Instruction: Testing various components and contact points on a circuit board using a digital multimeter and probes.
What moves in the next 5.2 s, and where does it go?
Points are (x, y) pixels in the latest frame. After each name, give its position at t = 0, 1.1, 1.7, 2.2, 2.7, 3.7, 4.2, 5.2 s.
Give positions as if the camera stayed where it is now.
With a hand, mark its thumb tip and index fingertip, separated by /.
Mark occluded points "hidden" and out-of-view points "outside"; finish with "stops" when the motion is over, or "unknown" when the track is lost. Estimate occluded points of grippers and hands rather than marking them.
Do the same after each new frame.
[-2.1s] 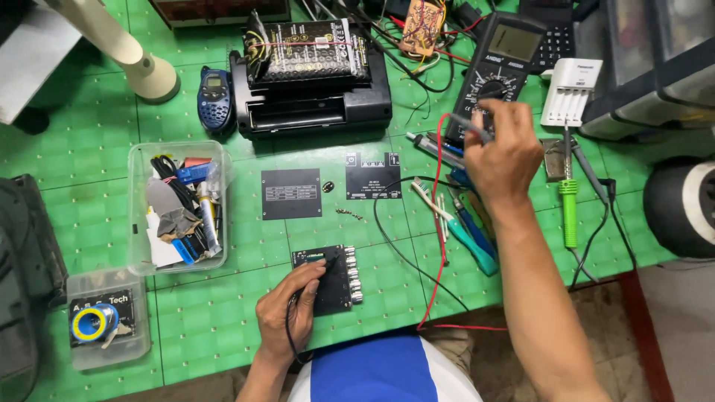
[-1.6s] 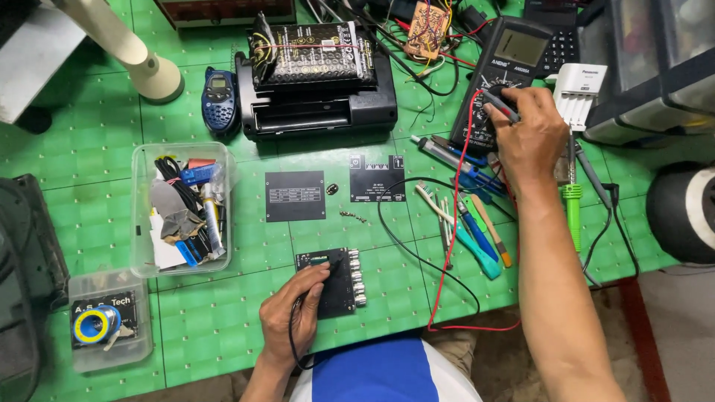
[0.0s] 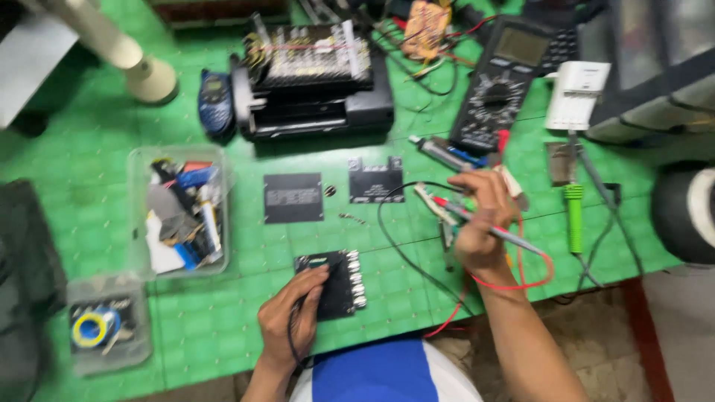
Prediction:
grey multimeter probe with red tip and lead: (487, 227) (394, 235) stops
right hand: (491, 206)/(450, 186) (365, 244)/(362, 243) stops

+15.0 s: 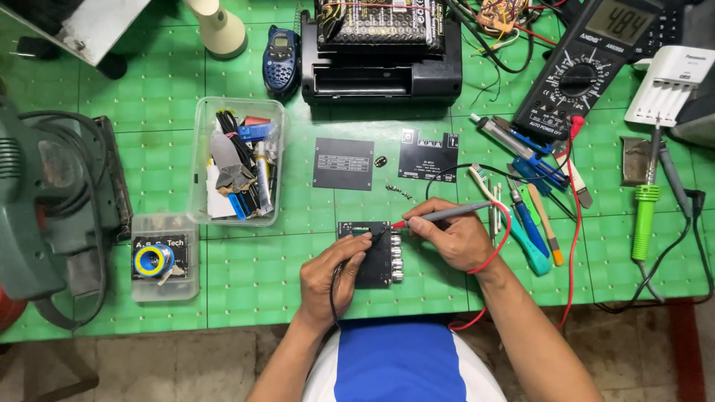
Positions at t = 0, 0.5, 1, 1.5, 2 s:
grey multimeter probe with red tip and lead: (442, 214) (459, 234) (537, 215) (536, 209) (523, 185)
black multimeter probe with black lead: (356, 251) (384, 241) (515, 231) (535, 164) (501, 164)
left hand: (362, 250)/(371, 245) (397, 260)/(402, 246) (510, 221)/(537, 192) (413, 181)/(473, 149) (300, 267)/(300, 250)
right hand: (410, 220)/(405, 216) (475, 241)/(451, 208) (522, 229)/(536, 195) (534, 183)/(542, 170) (510, 176)/(520, 165)

